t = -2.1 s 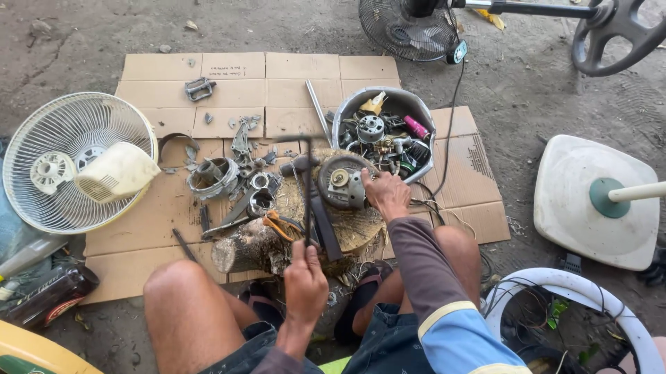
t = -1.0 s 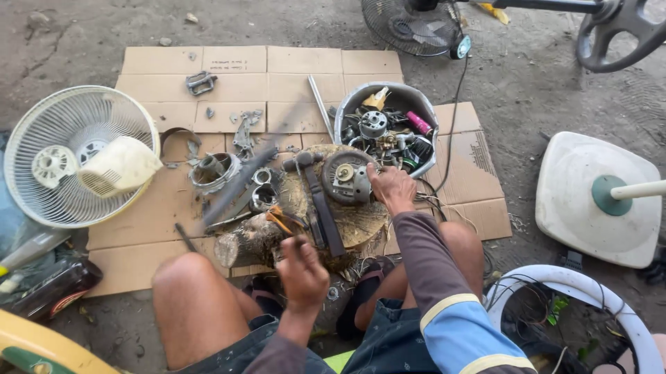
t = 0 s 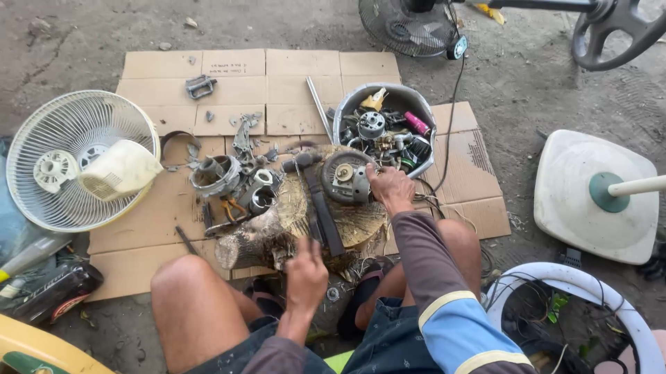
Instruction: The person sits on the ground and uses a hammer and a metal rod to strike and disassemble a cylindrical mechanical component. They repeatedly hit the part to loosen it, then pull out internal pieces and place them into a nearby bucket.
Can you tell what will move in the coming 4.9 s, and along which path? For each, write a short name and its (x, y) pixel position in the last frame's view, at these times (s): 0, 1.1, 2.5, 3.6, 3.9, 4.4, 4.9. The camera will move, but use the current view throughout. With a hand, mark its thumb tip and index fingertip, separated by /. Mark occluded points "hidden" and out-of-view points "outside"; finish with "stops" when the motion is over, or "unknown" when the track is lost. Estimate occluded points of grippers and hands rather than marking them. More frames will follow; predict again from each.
black T-handle socket wrench: hidden (323, 198) (248, 201) (318, 196) (318, 210) (324, 203) (277, 200)
left hand: (315, 244)/(317, 241) (324, 248)/(323, 248) (295, 242)/(302, 242) (320, 242)/(323, 250) (326, 249)/(331, 251) (324, 241)/(326, 242) (306, 243)/(312, 234)
right hand: (372, 165)/(383, 186) (374, 162)/(389, 172) (374, 161)/(388, 171) (374, 162)/(386, 166) (371, 163)/(385, 184) (379, 166)/(390, 187) (380, 168)/(392, 173)

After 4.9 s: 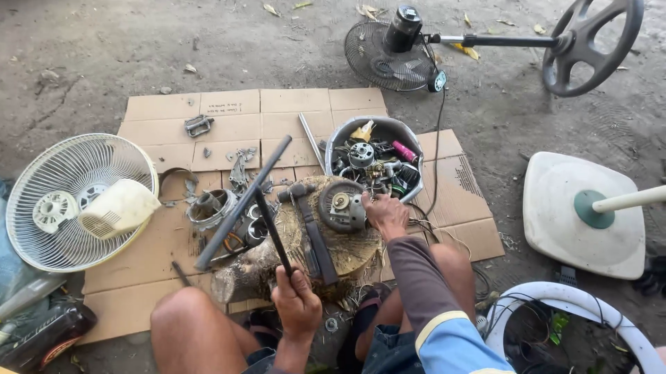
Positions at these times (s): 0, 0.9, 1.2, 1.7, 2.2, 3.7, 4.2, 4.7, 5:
black T-handle socket wrench: (268, 229) (322, 227) (318, 224) (321, 229) (319, 224) (316, 215) (325, 236) stops
dark-handled screwdriver: (305, 245) (305, 245) (305, 245) (305, 245) (305, 245) (305, 245) (305, 245) (276, 241) (302, 253)
left hand: (299, 270)/(305, 261) (321, 273)/(311, 262) (321, 271)/(320, 272) (320, 275)/(320, 275) (324, 273)/(332, 270) (321, 253)/(313, 231) (312, 254)/(306, 247) (280, 258)/(279, 268) (297, 269)/(296, 251)
right hand: (367, 192)/(380, 196) (363, 186)/(375, 190) (366, 191)/(377, 195) (363, 188)/(375, 194) (364, 192)/(377, 197) (362, 196)/(371, 205) (358, 201)/(370, 206) (346, 213)/(366, 190) (338, 226)/(360, 192)

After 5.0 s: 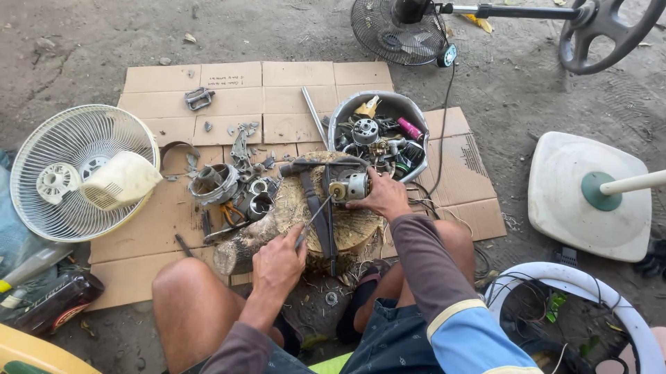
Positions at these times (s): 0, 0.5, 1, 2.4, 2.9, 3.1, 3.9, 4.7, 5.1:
dark-handled screwdriver: (307, 228) (311, 224) (316, 216) (320, 210) (317, 212) (314, 213) (299, 214) stops
left hand: (302, 243)/(302, 227) (306, 242)/(305, 226) (307, 228)/(314, 217) (307, 221)/(315, 208) (312, 230)/(315, 226) (309, 233)/(311, 218) (300, 239)/(292, 223) (336, 241)/(327, 227) (330, 238)/(323, 228)
right hand: (345, 203)/(368, 171) (346, 209)/(365, 172) (355, 213)/(368, 168) (358, 213)/(369, 173) (357, 215)/(367, 175) (358, 214)/(371, 176) (356, 210)/(372, 168) (351, 202)/(377, 179) (355, 189)/(379, 176)

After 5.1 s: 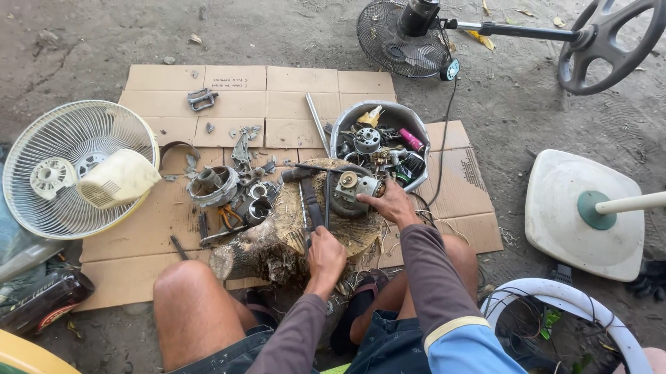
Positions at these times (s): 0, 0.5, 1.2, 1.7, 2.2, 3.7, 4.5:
black T-handle socket wrench: (327, 213) (335, 195) (327, 210) (338, 203) hidden hidden (315, 203)
left hand: (332, 244)/(325, 233) (321, 240)/(328, 245) (318, 254)/(319, 257) (324, 250)/(326, 253) (308, 242)/(309, 233) (312, 245)/(320, 244) (321, 240)/(328, 249)
right hand: (359, 196)/(383, 184) (360, 205)/(381, 190) (361, 200)/(383, 193) (362, 206)/(381, 194) stops

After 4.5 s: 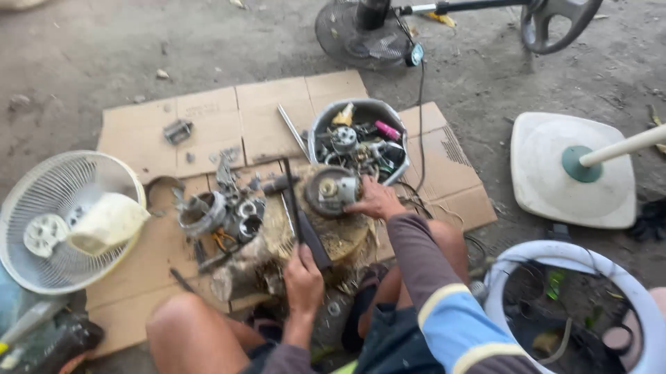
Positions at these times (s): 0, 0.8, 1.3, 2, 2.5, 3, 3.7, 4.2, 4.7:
black T-handle socket wrench: (293, 213) (219, 233) (290, 214) (308, 227) (302, 210) (317, 222) stops
cylindrical metal fan motor: (341, 190) (344, 195) (342, 191) (341, 189) (341, 198) (344, 196) (349, 191) (358, 193) (360, 179)
dark-handled screwdriver: (292, 234) (292, 234) (292, 234) (292, 234) (292, 234) (292, 234) (292, 234) (297, 226) (304, 216)
left hand: (306, 248)/(316, 255) (267, 261)/(265, 248) (310, 253)/(321, 254) (317, 254)/(320, 256) (307, 241)/(305, 229) (326, 248)/(327, 247) (316, 257)/(301, 242) (309, 241)/(296, 233) (312, 231)/(305, 222)
right hand: (347, 209)/(362, 187) (349, 214)/(363, 193) (349, 209)/(362, 187) (344, 208)/(363, 190) (350, 219)/(357, 181) (355, 200)/(354, 175) (348, 192)/(361, 178) (362, 174)/(362, 177) (378, 162)/(376, 168)

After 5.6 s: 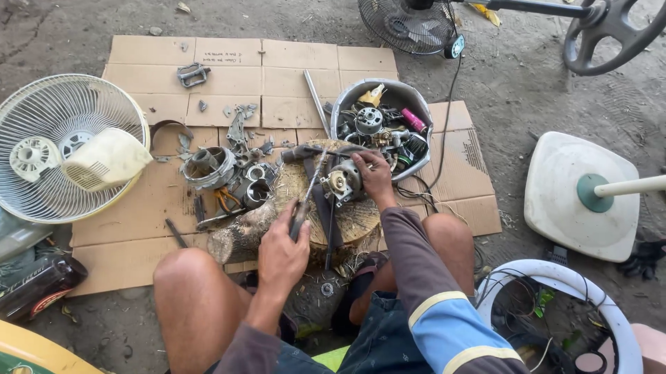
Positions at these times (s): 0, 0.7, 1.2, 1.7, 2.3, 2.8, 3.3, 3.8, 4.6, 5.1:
cylindrical metal fan motor: (347, 181) (347, 178) (341, 184) (342, 182) (336, 182) (334, 178) (334, 176) stops
dark-handled screwdriver: (305, 202) (318, 214) (319, 211) (320, 212) (313, 206) (315, 200) (313, 196) (304, 200) (289, 203) (287, 202)
left hand: (302, 223)/(293, 203) (310, 233)/(316, 212) (307, 236)/(313, 213) (314, 231)/(313, 211) (313, 218)/(292, 219) (311, 213)/(293, 222) (312, 211)/(297, 208) (307, 201)/(305, 193) (316, 184)/(316, 193) (315, 186)/(314, 194)
right hand: (354, 156)/(352, 156) (358, 155)/(351, 160) (351, 159)/(344, 163) (350, 159)/(342, 165) (347, 156)/(340, 161) (348, 153)/(340, 157) (335, 172)/(340, 158) (329, 192)/(346, 150) (317, 195)/(347, 153) (319, 198)/(347, 153)

